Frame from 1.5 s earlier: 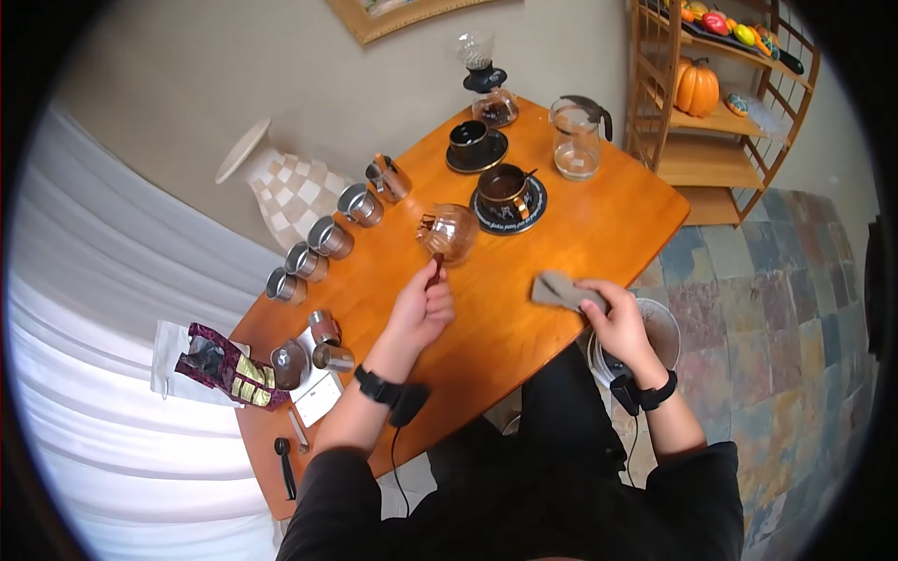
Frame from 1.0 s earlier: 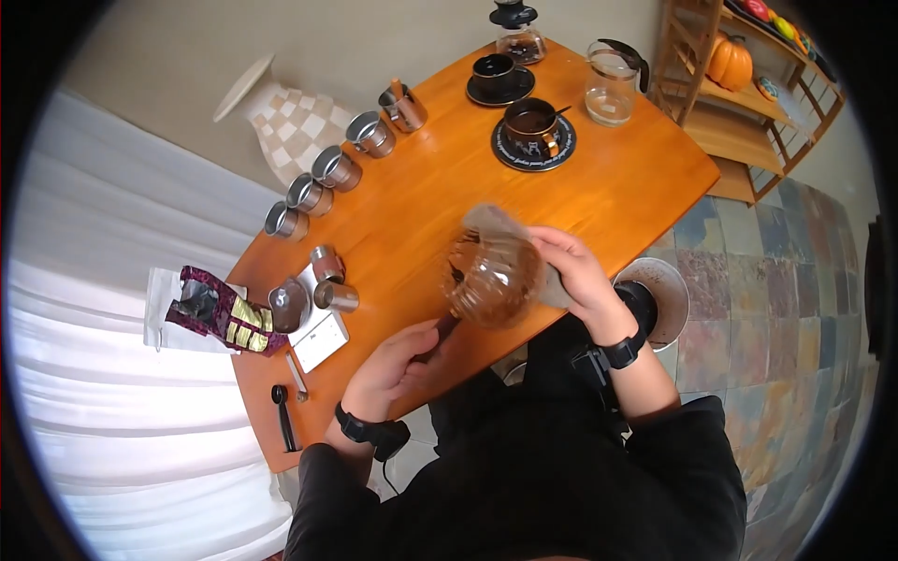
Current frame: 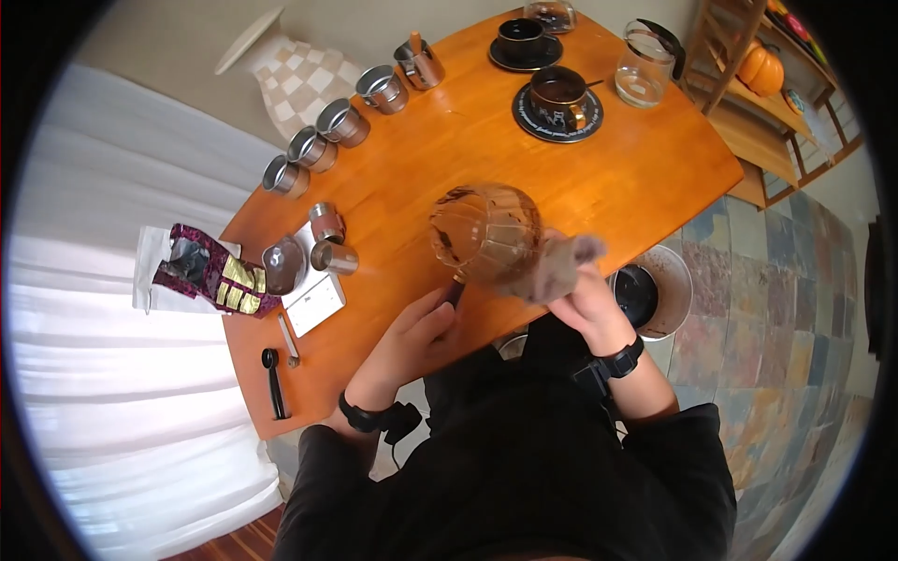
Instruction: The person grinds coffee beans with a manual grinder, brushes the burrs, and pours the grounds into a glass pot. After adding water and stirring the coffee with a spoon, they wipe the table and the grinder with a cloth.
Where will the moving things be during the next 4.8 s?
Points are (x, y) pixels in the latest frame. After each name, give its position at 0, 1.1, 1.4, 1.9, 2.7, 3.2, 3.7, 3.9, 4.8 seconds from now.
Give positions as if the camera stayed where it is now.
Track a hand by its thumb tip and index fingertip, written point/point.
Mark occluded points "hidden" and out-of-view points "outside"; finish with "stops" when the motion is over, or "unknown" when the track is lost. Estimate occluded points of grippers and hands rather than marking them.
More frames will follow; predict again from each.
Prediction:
glass pot with wooden handle: (485, 234) (474, 98) (479, 82) (487, 76) stops
gray-brown cloth: (557, 266) (566, 229) (550, 238) (471, 162) (449, 135) (452, 144) (451, 206) (443, 194) (460, 154)
steel cup with brown band: (382, 90) (382, 90) (382, 90) (382, 90) (383, 79) (418, 176) (438, 142) (413, 140) (477, 207)
left hand: (452, 303)/(458, 317) (466, 125)/(472, 135) (485, 104)/(491, 115) (421, 87)/(418, 86) (391, 81)/(355, 54) (424, 176)/(396, 132) (432, 171)/(395, 106) (418, 170)/(379, 108) (462, 251)/(454, 155)
right hand: (550, 270)/(534, 240) (589, 217)/(552, 206) (566, 236)/(550, 213) (482, 161)/(464, 157) (462, 134)/(438, 135) (456, 155)/(438, 118) (441, 175)/(416, 180) (442, 171)/(418, 174) (458, 157)/(431, 170)

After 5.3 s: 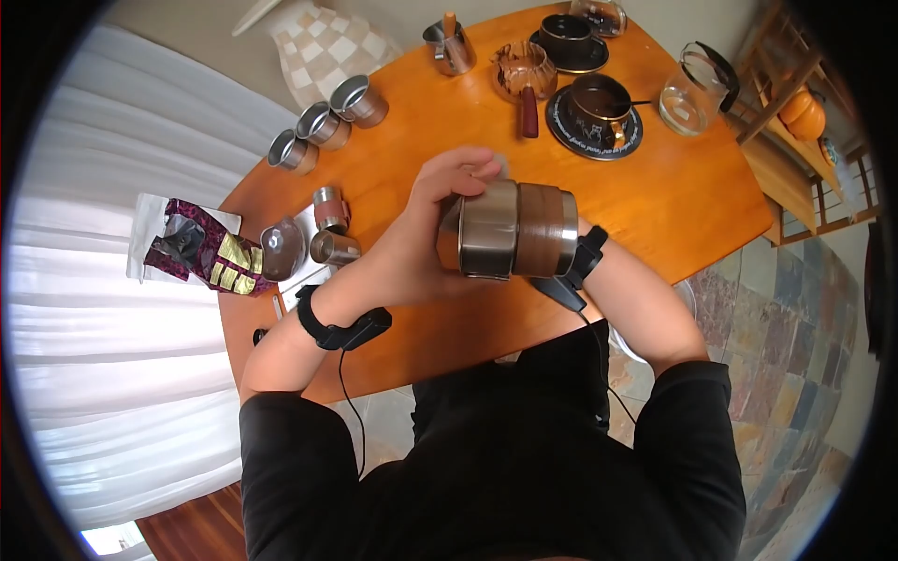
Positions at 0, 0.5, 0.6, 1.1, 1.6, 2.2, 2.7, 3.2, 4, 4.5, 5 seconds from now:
gray-brown cloth: (481, 179) (478, 198) (470, 178) (452, 176) (497, 190) (467, 190) (459, 182) (444, 177) (466, 165) (457, 197) (450, 193)
steel cup with brown band: (511, 230) (440, 153) (413, 160) (418, 184) (459, 222) (393, 97) (411, 73) stops
steel cup with dark band: (359, 101) (359, 101) (359, 101) (359, 101) (359, 101) (359, 101) (360, 101) (361, 102) (409, 210) (424, 216) (432, 215)
left hand: (497, 277)/(487, 189) (433, 195)/(424, 134) (413, 194)/(416, 134) (431, 214)/(398, 141) (451, 252)/(443, 148) (397, 114)/(376, 60) (419, 80)/(399, 47) (378, 105)/(368, 59) (412, 233)/(394, 150) (431, 203)/(401, 158) (431, 194)/(403, 163)
right hand: (471, 227)/(442, 207) (457, 193)/(451, 198) (455, 182)/(446, 178) (461, 161)/(446, 152) (471, 168)/(445, 174) (467, 163)/(438, 188) (470, 149)/(439, 164) (461, 174)/(435, 157) (465, 165)/(448, 130) (448, 179)/(428, 155) (446, 204)/(424, 160)

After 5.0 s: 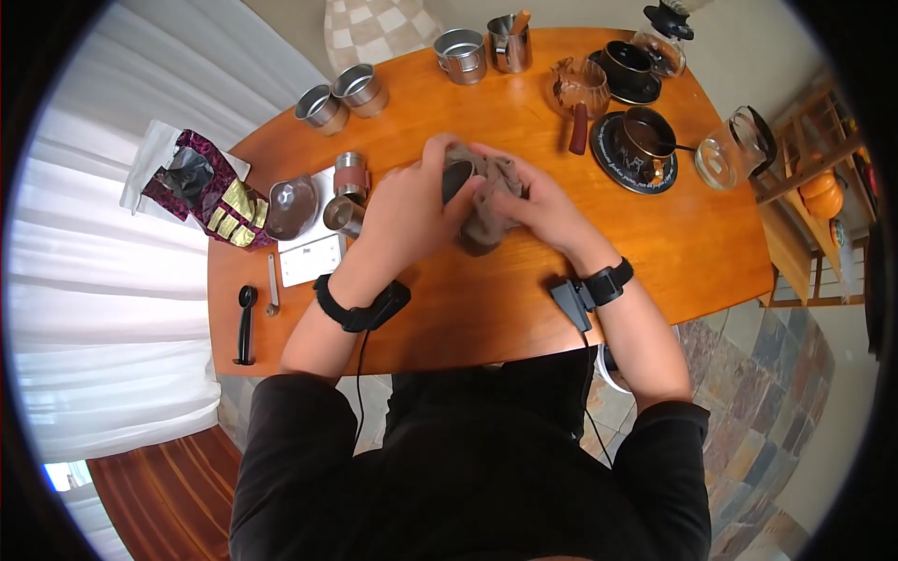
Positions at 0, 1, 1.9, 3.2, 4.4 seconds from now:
gray-brown cloth: (492, 189) (514, 195) (439, 156) (489, 212) (494, 157)
steel cup with dark band: (473, 208) (485, 152) (496, 215) (422, 67) (416, 65)
steel cup with tan band: (362, 90) (362, 90) (362, 90) hidden (398, 204)
left hand: (476, 185)/(453, 147) (477, 199)/(464, 134) (496, 258)/(484, 162) (424, 78)/(420, 46) (399, 235)/(402, 144)
right hand: (488, 199)/(473, 150) (524, 165)/(486, 161) (513, 156)/(480, 167) (517, 195)/(486, 170) (525, 150)/(502, 127)

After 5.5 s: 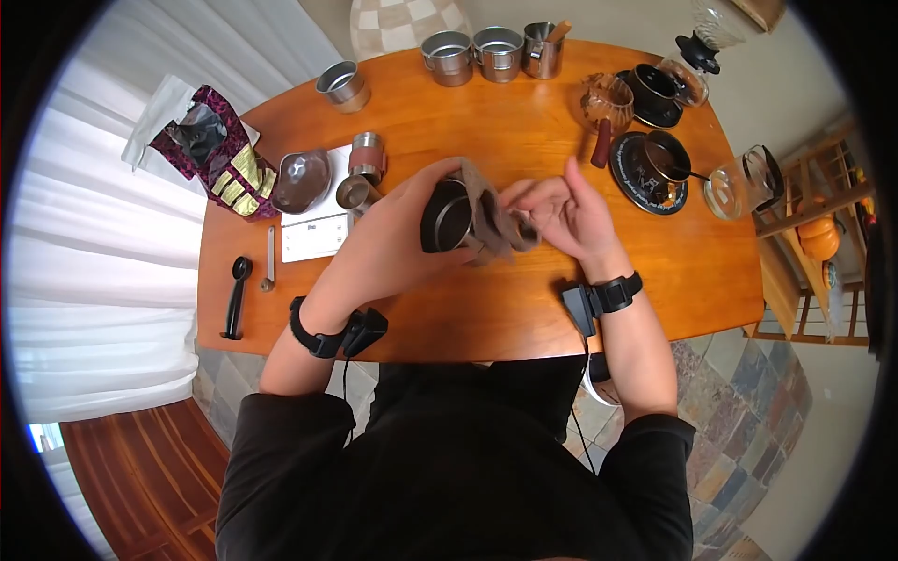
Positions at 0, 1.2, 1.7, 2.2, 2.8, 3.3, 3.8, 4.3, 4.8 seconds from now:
gray-brown cloth: (494, 215) (550, 180) (515, 197) (523, 176) (516, 184) (535, 168) (552, 172) (549, 187) (566, 210)
steel cup with tan band: (455, 217) (515, 206) (429, 121) (404, 72) (402, 64) stops
steel cup with light tan band: (344, 87) (344, 87) (344, 87) (344, 87) (344, 87) (391, 120) (495, 174) (531, 228) (515, 182)
left hand: (465, 254)/(454, 165) (467, 239)/(542, 235) (408, 145)/(468, 89) (403, 80)/(402, 48) (359, 94)/(356, 58) (395, 116)/(377, 84) (507, 186)/(473, 131) (533, 268)/(539, 188) (475, 217)/(529, 163)
right hand: (566, 175)/(519, 176) (528, 196)/(512, 172) (535, 175)/(505, 195) (576, 142)/(522, 137) (558, 149)/(514, 150) (595, 144)/(542, 131) (570, 158)/(536, 135) (539, 171)/(503, 174) (549, 175)/(520, 183)

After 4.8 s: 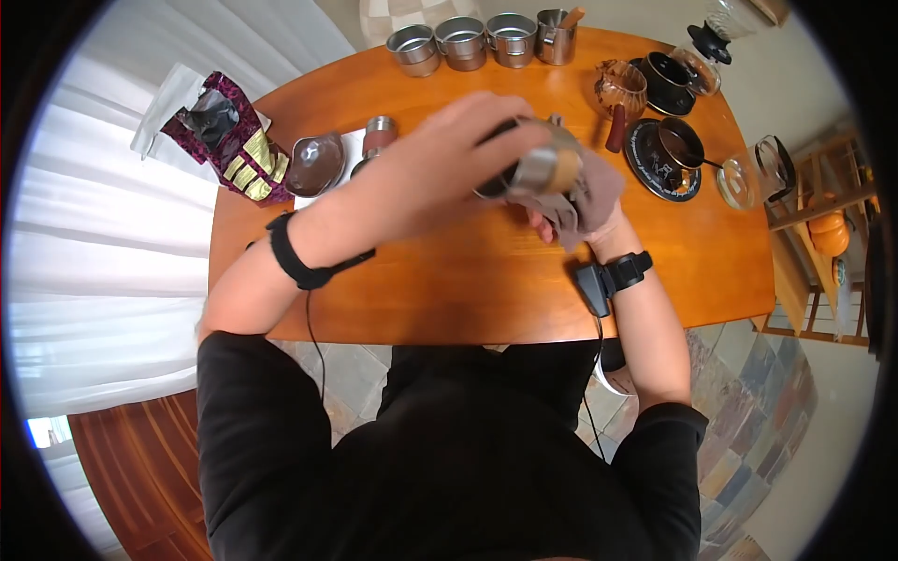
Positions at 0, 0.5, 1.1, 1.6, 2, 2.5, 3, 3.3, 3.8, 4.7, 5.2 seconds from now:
gray-brown cloth: (582, 192) (550, 166) (547, 161) (552, 164) (552, 165) (554, 163) (549, 169) (552, 170) (550, 170) (546, 162) (526, 162)
steel cup with light tan band: (533, 161) (364, 68) (373, 63) stops
manual grinder body with reddish grip: (379, 137) (379, 137) (379, 137) (384, 142) (388, 142) (416, 90) (356, 156) (362, 160) (387, 157) (412, 182) (312, 270)
steel grinder catch cup: (377, 182) (377, 182) (377, 182) (377, 182) (377, 182) (377, 182) (377, 182) (377, 182) (386, 187) (415, 211) (407, 235)
left hand: (493, 196)/(547, 142) (368, 80)/(358, 36) (387, 66)/(361, 40) (413, 130)/(381, 127) (418, 138)/(382, 128) (407, 116)/(410, 76) (357, 159)/(341, 130) (358, 166)/(344, 133) (384, 144)/(383, 133) (408, 166)/(416, 157) (382, 251)/(357, 206)
right hand: (565, 157)/(536, 165) (550, 170)/(531, 144) (553, 167)/(531, 143) (553, 167)/(533, 142) (554, 166)/(533, 141) (555, 164)/(533, 142) (553, 166)/(532, 145) (554, 168)/(532, 146) (550, 164)/(529, 151) (563, 138)/(529, 134) (575, 127)/(538, 121)

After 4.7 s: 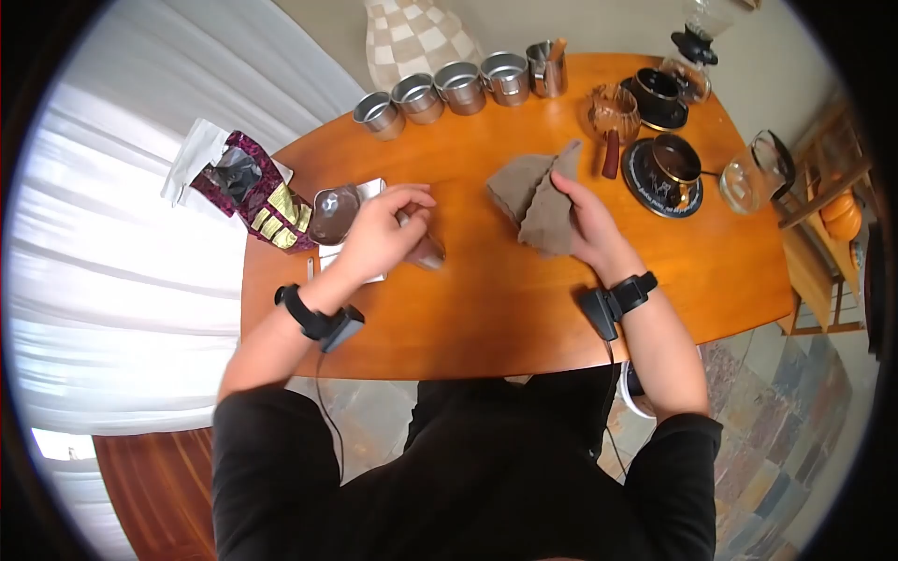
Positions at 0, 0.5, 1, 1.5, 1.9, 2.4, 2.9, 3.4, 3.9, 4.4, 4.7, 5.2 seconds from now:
gray-brown cloth: (537, 199) (518, 202) (447, 239) (396, 199) (367, 167) (470, 137) (529, 152) (531, 153) (574, 213) (537, 281) (674, 280) (713, 252)
manual grinder body with reddish grip: (414, 231) (384, 291) (409, 262) (430, 276) (434, 288) (428, 296) (418, 290) (413, 293) (407, 287) (379, 186) (376, 178) (379, 178)
steel grinder catch cup: (429, 254) (411, 281) hidden hidden hidden hidden hidden hidden (434, 308) (397, 213) (401, 204) (405, 200)
left hand: (415, 214)/(423, 205) (396, 294)/(371, 254) (425, 288)/(414, 229) (418, 315)/(446, 260) (419, 328)/(448, 275) (418, 334)/(445, 285) (412, 333)/(444, 288) (409, 338)/(445, 288) (416, 324)/(429, 277) (396, 200)/(381, 164) (391, 187)/(375, 151) (360, 187)/(343, 145)
right hand: (555, 173)/(525, 173) (566, 161)/(533, 158) (508, 191)/(509, 156) (450, 212)/(432, 186) (394, 161)/(390, 153) (486, 155)/(494, 134) (532, 180)/(547, 159) (524, 187)/(539, 155) (583, 240)/(579, 202) (547, 313)/(532, 279) (662, 306)/(665, 268) (703, 280)/(704, 244)

